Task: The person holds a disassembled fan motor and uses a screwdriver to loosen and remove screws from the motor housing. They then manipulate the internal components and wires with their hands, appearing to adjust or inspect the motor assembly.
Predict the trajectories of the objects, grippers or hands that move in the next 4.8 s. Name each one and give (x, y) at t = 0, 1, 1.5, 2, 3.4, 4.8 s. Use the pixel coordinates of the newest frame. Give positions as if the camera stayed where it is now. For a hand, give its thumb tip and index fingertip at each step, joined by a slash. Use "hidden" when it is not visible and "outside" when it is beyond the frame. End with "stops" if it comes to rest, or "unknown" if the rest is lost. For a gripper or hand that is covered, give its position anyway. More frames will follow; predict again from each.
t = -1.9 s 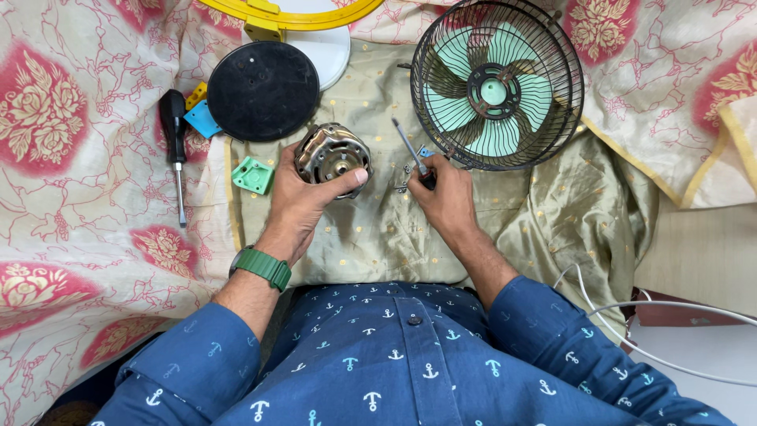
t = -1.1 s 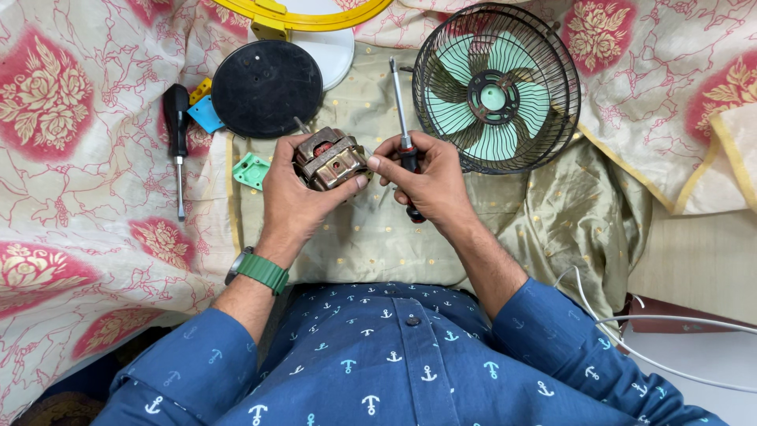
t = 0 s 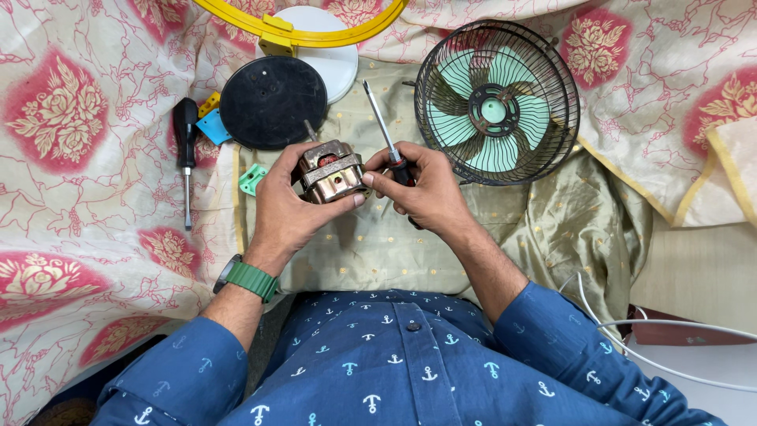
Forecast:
metal fan motor: (330, 173) (331, 172) (331, 164) (335, 167) (361, 203) (356, 204)
screwdriver with red and black handle: (394, 155) (392, 163) (391, 163) (392, 161) (410, 161) (406, 160)
left hand: (359, 200)/(327, 150) (356, 200)/(326, 143) (345, 188)/(323, 132) (364, 193)/(328, 142) (377, 197)/(352, 184) (367, 186)/(357, 195)
right hand: (368, 179)/(371, 171) (368, 188)/(369, 180) (367, 183)/(369, 177) (372, 173)/(374, 169) (382, 164)/(382, 170) (385, 180)/(380, 173)

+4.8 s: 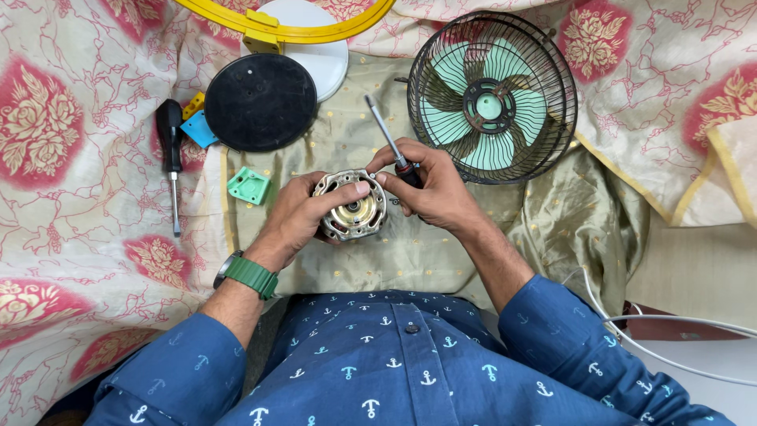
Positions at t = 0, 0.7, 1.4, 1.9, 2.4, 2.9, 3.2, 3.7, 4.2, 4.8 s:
metal fan motor: (349, 205) (345, 206) (342, 188) (340, 184) (318, 192) (300, 199) (293, 200) (318, 199) (336, 195) (341, 179)
screwdriver with red and black handle: (399, 159) (396, 156) (406, 159) (392, 176) (424, 163) (418, 187) (386, 186) (380, 187) (379, 185) (384, 170)
long metal screw: (371, 175) hidden hidden hidden hidden hidden (338, 206) stops
left hand: (359, 187)/(351, 195) (356, 191)/(344, 196) (345, 178)/(334, 171) (325, 167)/(326, 161) (287, 171)/(308, 170) (266, 176)/(289, 170) (258, 182)/(293, 168) (295, 182)/(310, 160) (313, 169)/(331, 172) (348, 160)/(324, 181)
right hand: (378, 180)/(372, 173) (369, 172)/(371, 175) (385, 160)/(379, 167) (353, 204)/(366, 166) (403, 161)/(397, 172) (407, 202)/(405, 192) (363, 194)/(362, 193) (365, 174)/(351, 179) (338, 206)/(349, 181) (345, 194)/(366, 167)

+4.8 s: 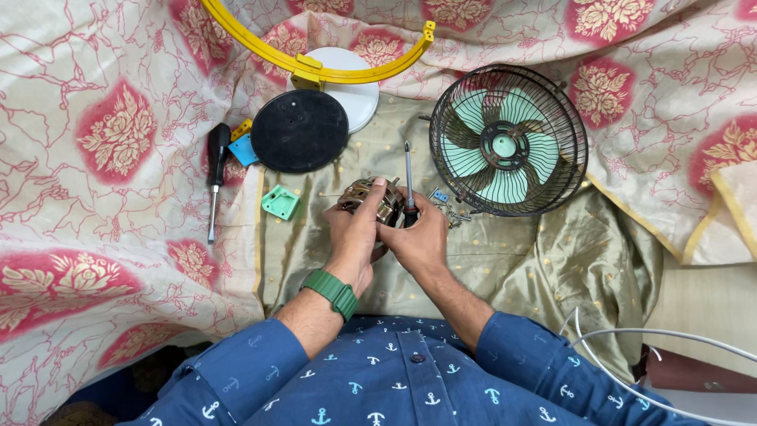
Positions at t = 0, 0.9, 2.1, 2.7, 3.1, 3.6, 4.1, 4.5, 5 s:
metal fan motor: (369, 205) (351, 194) (372, 197) (366, 204) (331, 199) (337, 203) (349, 204) (347, 203) (362, 206)
screwdriver with red and black handle: (409, 199) (440, 201) (410, 225) (416, 223) (456, 214) (448, 207) (434, 209) (441, 199) (421, 171)
left hand: (378, 188)/(353, 206) (369, 186)/(356, 175) (396, 205)/(357, 174) (372, 196)/(348, 183) (330, 185)/(314, 182) (348, 195)/(319, 178) (363, 222)/(347, 178) (364, 206)/(335, 176) (373, 206)/(347, 181)
right hand: (373, 218)/(392, 196) (418, 182)/(410, 189) (397, 200)/(395, 214) (397, 233)/(396, 205) (443, 218)/(438, 214) (439, 217)/(442, 211) (430, 214)/(436, 217) (416, 198)/(415, 200) (390, 184)/(390, 174)

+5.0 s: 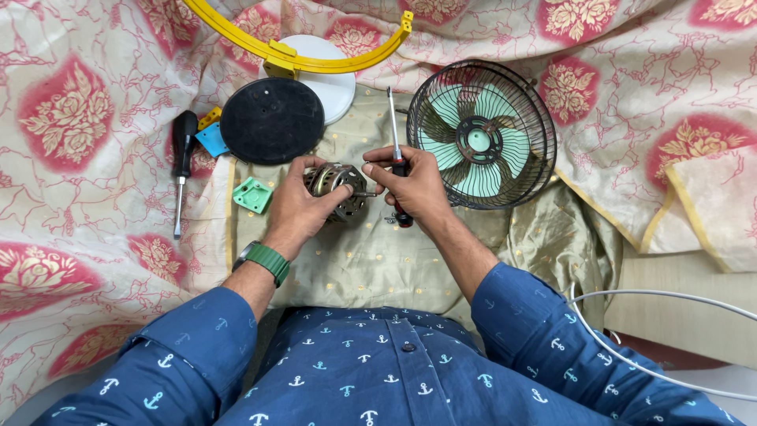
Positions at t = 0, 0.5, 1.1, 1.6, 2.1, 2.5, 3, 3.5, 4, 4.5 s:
metal fan motor: (337, 192) (340, 199) (339, 212) (341, 215) (346, 214) (347, 218) (343, 215) (337, 210) stops
screwdriver with red and black handle: (397, 156) (381, 157) (379, 166) (380, 162) (381, 163) (384, 164) (387, 166) (387, 167) (388, 174) (389, 176)
left hand: (349, 192)/(322, 167) (348, 203)/(338, 171) (347, 217)/(342, 183) (344, 211)/(346, 188) (352, 211)/(350, 188) (348, 208)/(353, 194) (344, 199)/(351, 192) (337, 194)/(344, 185) (332, 192)/(335, 179) (334, 193)/(335, 178)
right hand: (366, 168)/(366, 160) (355, 176)/(354, 171) (358, 189)/(356, 187) (358, 187)/(356, 187) (359, 187)/(360, 188) (364, 186)/(361, 190) (364, 186)/(356, 184) (361, 181)/(354, 179) (378, 192)/(352, 173) (369, 186)/(347, 174)

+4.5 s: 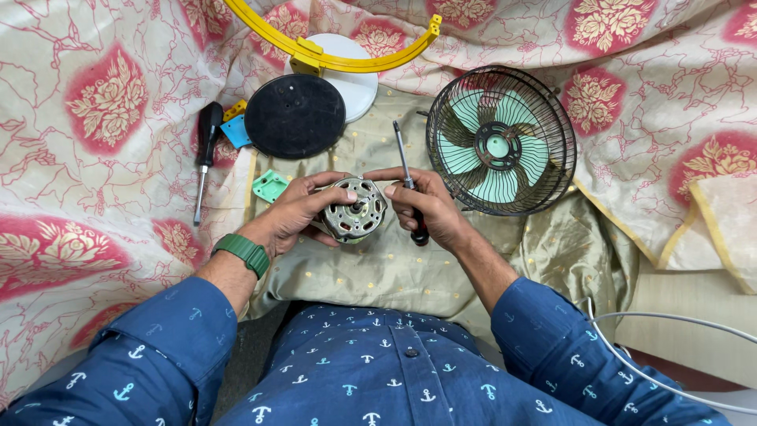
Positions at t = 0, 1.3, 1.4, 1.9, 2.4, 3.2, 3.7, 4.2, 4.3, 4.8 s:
metal fan motor: (352, 209) (362, 212) (364, 211) (368, 215) (366, 214) (369, 213) (367, 216) (359, 213) stops
left hand: (352, 197)/(353, 181) (361, 197)/(363, 186) (363, 195)/(363, 185) (370, 200)/(367, 188) (369, 200)/(363, 189) (370, 197)/(367, 191) (372, 194)/(368, 190) (372, 199)/(358, 184) (373, 202)/(357, 186) (379, 203)/(350, 182)
right hand: (388, 191)/(366, 178) (375, 186)/(367, 180) (374, 182)/(371, 180) (380, 183)/(380, 183) (379, 186)/(378, 184) (381, 183)/(381, 181) (383, 192)/(378, 174) (379, 193)/(369, 183) stops

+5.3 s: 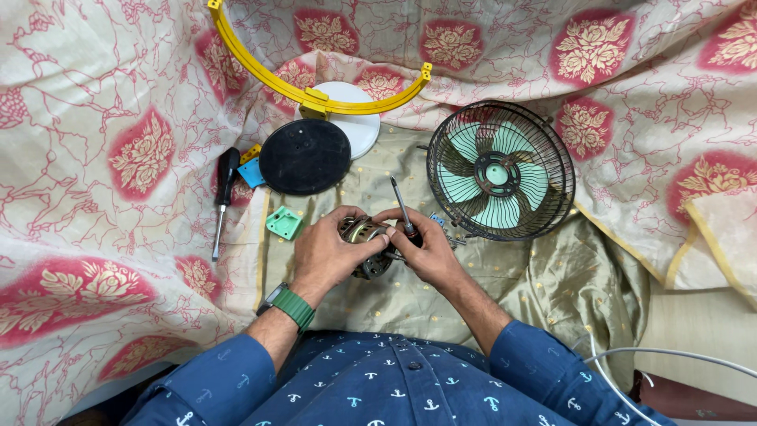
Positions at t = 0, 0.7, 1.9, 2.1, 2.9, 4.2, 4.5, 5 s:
metal fan motor: (365, 245) (364, 242) (375, 233) (376, 231) (377, 223) (382, 220) (382, 222) (385, 230)
screwdriver with red and black handle: (407, 224) (406, 225) (418, 225) (420, 223) (423, 221) (421, 218) (421, 220) (429, 221)
left hand: (386, 241)/(358, 217) (383, 242)/(357, 215) (394, 236)/(372, 209) (395, 233)/(374, 206) (397, 231)/(378, 199) (402, 227)/(383, 198) (400, 229)/(383, 199) (399, 243)/(387, 206)
right hand: (388, 231)/(375, 218) (388, 234)/(377, 216) (400, 231)/(392, 210) (400, 228)/(394, 209) (404, 225)/(396, 207) (405, 215)/(398, 203) (406, 220)/(399, 204) (399, 221)/(403, 224)

